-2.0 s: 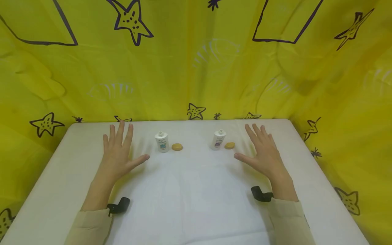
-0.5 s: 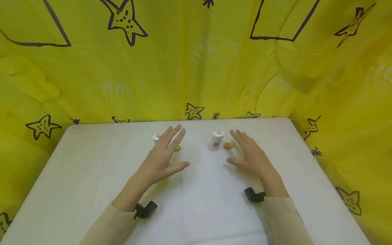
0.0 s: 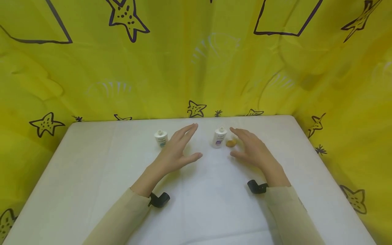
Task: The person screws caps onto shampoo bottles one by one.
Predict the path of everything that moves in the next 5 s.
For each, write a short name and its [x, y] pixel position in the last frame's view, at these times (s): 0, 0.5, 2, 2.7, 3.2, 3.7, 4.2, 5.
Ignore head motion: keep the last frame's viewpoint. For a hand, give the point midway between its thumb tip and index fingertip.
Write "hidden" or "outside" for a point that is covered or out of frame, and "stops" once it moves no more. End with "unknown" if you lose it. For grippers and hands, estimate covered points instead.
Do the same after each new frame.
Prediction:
white shampoo bottle with purple label: [219, 137] [219, 137] [221, 138] [208, 146] [198, 148] [202, 157] stops
orange bottle cap: [231, 144] [231, 144] [231, 142] [225, 144] [216, 144] [214, 146] [210, 148] [209, 148]
left hand: [202, 140] [210, 136] [223, 138] [211, 145] [202, 147] [206, 156] stops
right hand: [234, 141] [233, 142] [231, 144] [224, 144] [218, 145] [218, 147] [213, 150] [217, 150]

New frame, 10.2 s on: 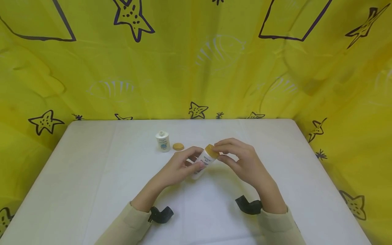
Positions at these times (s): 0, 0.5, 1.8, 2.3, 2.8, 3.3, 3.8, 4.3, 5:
white shampoo bottle with purple label: [203, 163] [203, 170] [198, 163] [197, 162] [198, 161] [198, 161] [198, 157] [205, 153] [218, 143]
orange bottle cap: [212, 151] [213, 158] [211, 156] [210, 157] [209, 156] [210, 157] [205, 150] [209, 145] [221, 134]
left hand: [208, 160] [209, 165] [208, 164] [206, 165] [205, 163] [206, 163] [206, 157] [210, 152] [220, 139]
right hand: [219, 156] [217, 162] [212, 159] [211, 159] [209, 158] [209, 159] [208, 151] [214, 154] [226, 142]

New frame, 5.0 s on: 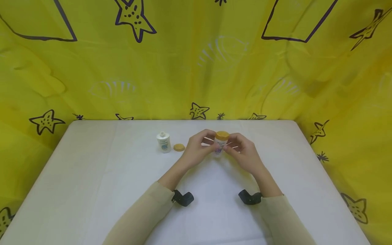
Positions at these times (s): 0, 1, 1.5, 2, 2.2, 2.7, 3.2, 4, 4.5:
left hand: [221, 141] [226, 138] [213, 139] [175, 139] [160, 138] [152, 140] [161, 141] [167, 141] [165, 142]
right hand: [228, 143] [233, 141] [237, 136] [219, 139] [208, 142] [185, 148] [177, 149] [178, 150] [183, 147]

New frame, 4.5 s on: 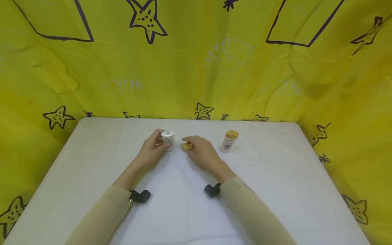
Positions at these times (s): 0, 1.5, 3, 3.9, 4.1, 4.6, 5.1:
white shampoo bottle with teal label: [168, 140] [187, 150] [193, 156] stops
orange bottle cap: [187, 146] [205, 144] [202, 147] [202, 146] [203, 148] [202, 150] [199, 147]
left hand: [171, 140] [191, 150] [198, 156] stops
right hand: [188, 145] [207, 144] [205, 149] stops

